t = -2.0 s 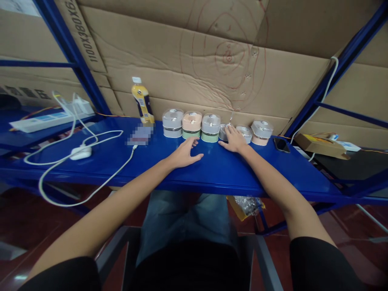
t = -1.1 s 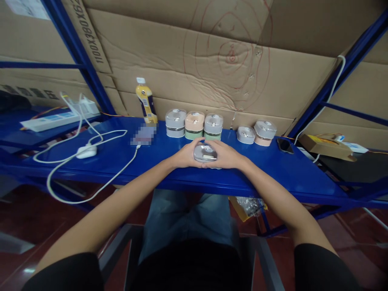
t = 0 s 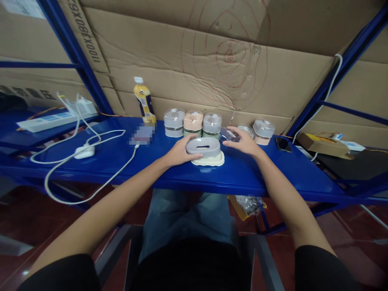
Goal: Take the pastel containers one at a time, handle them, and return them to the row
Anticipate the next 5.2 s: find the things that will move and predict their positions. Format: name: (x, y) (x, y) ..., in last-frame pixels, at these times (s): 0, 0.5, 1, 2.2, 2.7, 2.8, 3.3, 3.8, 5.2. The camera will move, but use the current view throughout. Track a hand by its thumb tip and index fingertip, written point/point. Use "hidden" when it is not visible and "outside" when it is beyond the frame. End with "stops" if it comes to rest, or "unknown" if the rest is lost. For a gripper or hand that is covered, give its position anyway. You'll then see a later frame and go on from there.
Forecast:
gray oval container: (203, 146) (208, 152) (209, 150) (214, 150) (214, 151) (213, 151) (208, 150) (209, 150) (228, 135)
clear plastic lid: (230, 135) (208, 149) (207, 147) (211, 147) (211, 147) (210, 147) (207, 147) (209, 146) (228, 132)
left hand: (204, 156)/(200, 137) (208, 166)/(206, 136) (207, 162)/(205, 139) (207, 161)/(203, 141) (206, 162)/(203, 141) (206, 162)/(203, 140) (205, 165)/(204, 135) (204, 165)/(203, 134) (202, 156)/(201, 142)
right hand: (221, 145)/(223, 130) (205, 164)/(200, 141) (205, 163)/(199, 140) (276, 143)/(287, 145) (282, 127)/(287, 128) (262, 124)/(263, 125) (208, 163)/(203, 139) (207, 158)/(204, 137) (222, 140)/(233, 133)

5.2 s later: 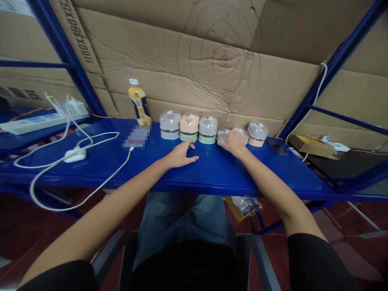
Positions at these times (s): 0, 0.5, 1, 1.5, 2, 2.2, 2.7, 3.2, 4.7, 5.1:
gray oval container: (208, 127) (208, 127) (206, 126) (212, 123) (201, 153) (204, 156) (198, 144) (202, 152) (236, 125) (240, 128)
clear plastic lid: (208, 123) (208, 123) (206, 122) (212, 118) (201, 150) (207, 146) (226, 136) (219, 139) (236, 121) (239, 124)
left hand: (198, 158)/(197, 144) (199, 158)/(197, 145) (199, 158)/(197, 146) (185, 131)/(195, 136) (199, 162)/(199, 141) (199, 165)/(200, 140) (194, 150)/(194, 149) (199, 159)/(196, 140) (198, 159)/(196, 142) (198, 157)/(197, 144)
right hand: (217, 142)/(229, 136) (225, 135)/(228, 129) (205, 136)/(202, 122) (216, 127)/(218, 109) (200, 164)/(197, 142) (204, 157)/(203, 139) (218, 143)/(220, 131) (213, 152)/(210, 133) (228, 130)/(239, 118) (234, 128)/(246, 123)

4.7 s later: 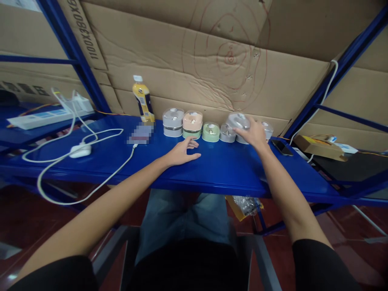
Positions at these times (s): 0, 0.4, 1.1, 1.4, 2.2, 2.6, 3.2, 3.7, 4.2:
green oval container: (211, 133) (211, 133) (208, 142) (205, 151) (195, 142) (200, 149) (205, 151) (205, 153) (212, 149)
clear plastic lid: (211, 129) (211, 129) (208, 140) (205, 147) (222, 135) (217, 136) (206, 147) (205, 150) (212, 146)
left hand: (201, 157)/(198, 140) (201, 156)/(199, 142) (201, 156)/(197, 139) (201, 165)/(199, 136) (194, 150)/(192, 146) (199, 158)/(196, 138) (203, 165)/(200, 134) (201, 166)/(203, 139) (195, 146)/(197, 134)
right hand: (232, 129)/(242, 117) (237, 127)/(250, 122) (201, 149)/(209, 138) (200, 159)/(204, 141) (217, 142)/(221, 132) (212, 147)/(212, 130) (204, 161)/(199, 141) (203, 164)/(197, 143) (211, 163)/(211, 140)

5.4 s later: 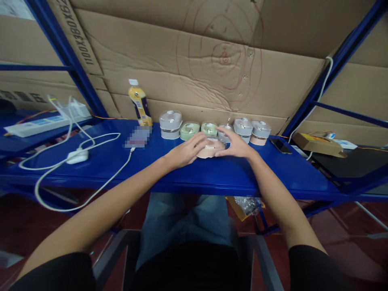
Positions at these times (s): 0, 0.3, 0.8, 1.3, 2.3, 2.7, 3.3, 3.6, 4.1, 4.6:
peach oval container: (209, 149) (207, 153) (205, 153) (198, 141) (204, 151) (205, 152) (225, 122) (230, 125) (227, 125) (227, 125)
green oval container: (190, 132) (190, 132) (190, 132) (190, 132) (190, 132) (190, 132) (190, 132) (190, 132) (193, 133) (203, 156)
clear plastic lid: (209, 145) (208, 148) (219, 139) (232, 131) (205, 148) (205, 149) (225, 118) (230, 121) stops
clear plastic lid: (190, 128) (190, 128) (190, 128) (190, 128) (190, 128) (190, 128) (190, 128) (190, 128) (192, 128) (205, 150)
left hand: (197, 151)/(211, 142) (203, 163)/(210, 146) (204, 165)/(204, 138) (197, 148)/(197, 143) (206, 164)/(202, 136) (205, 166)/(203, 140) (229, 126)/(217, 116) (232, 121)/(221, 120) (199, 138)/(190, 130) (204, 167)/(204, 145)
right hand: (213, 155)/(213, 128) (207, 164)/(204, 140) (210, 147)/(212, 133) (224, 132)/(226, 127) (204, 162)/(200, 140) (204, 164)/(201, 142) (256, 114)/(246, 120) (254, 115)/(244, 122) (244, 119)/(239, 126) (204, 168)/(199, 139)

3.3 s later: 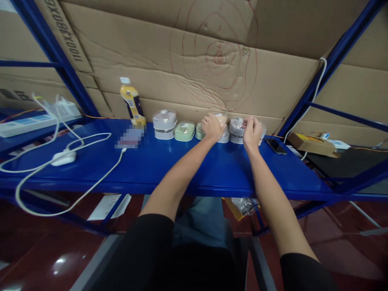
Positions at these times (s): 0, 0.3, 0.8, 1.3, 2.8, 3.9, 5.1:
green oval container: (185, 132) (185, 132) (186, 133) (198, 155) (196, 152) (195, 120) (204, 124)
gray oval container: (164, 121) (164, 121) (164, 121) (164, 121) (164, 121) (164, 121) (189, 126)
clear plastic lid: (185, 128) (185, 128) (186, 128) (199, 151) (204, 145) (194, 115) (204, 120)
clear plastic lid: (164, 117) (164, 117) (164, 117) (164, 117) (164, 117) (164, 117) (189, 123)
left hand: (224, 126)/(212, 116) (228, 121)/(216, 120) (194, 138)/(185, 130) (198, 168)/(199, 146) (197, 165)/(196, 138) (201, 126)/(184, 114) (190, 140)/(185, 115)
right hand: (251, 114)/(241, 120) (249, 115)/(239, 122) (239, 119)/(234, 126) (198, 169)/(194, 140) (202, 159)/(198, 138) (233, 118)/(225, 123) (213, 131)/(217, 125)

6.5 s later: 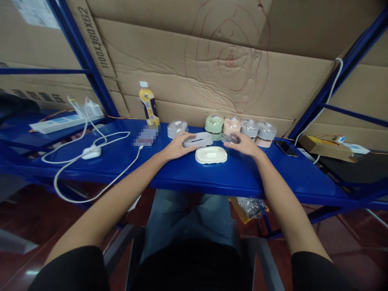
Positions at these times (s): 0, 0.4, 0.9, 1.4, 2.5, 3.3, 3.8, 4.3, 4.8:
gray oval container: (198, 141) (209, 149) (211, 152) (192, 146) (196, 130) stops
gray oval container: (178, 130) (178, 130) (178, 130) (178, 130) (179, 135) (211, 154) (198, 141) (207, 148) (209, 152)
clear plastic lid: (230, 138) (212, 146) (211, 149) (192, 142) (196, 126) stops
clear plastic lid: (178, 126) (178, 126) (178, 126) (178, 126) (179, 131) (227, 140) (232, 138) (215, 143) (211, 148)
left hand: (197, 147)/(197, 137) (211, 161)/(209, 136) (210, 165)/(211, 139) (197, 156)/(183, 140) (186, 141)/(179, 131) (211, 162)/(213, 145) (197, 145)/(197, 141) (211, 157)/(207, 136) (212, 164)/(210, 140)
right hand: (223, 145)/(227, 137) (210, 162)/(205, 140) (208, 162)/(203, 144) (208, 145)/(209, 136) (213, 143)/(214, 141) (218, 144)/(221, 138) (224, 140)/(230, 138) (210, 151)/(212, 135) (206, 159)/(205, 142)

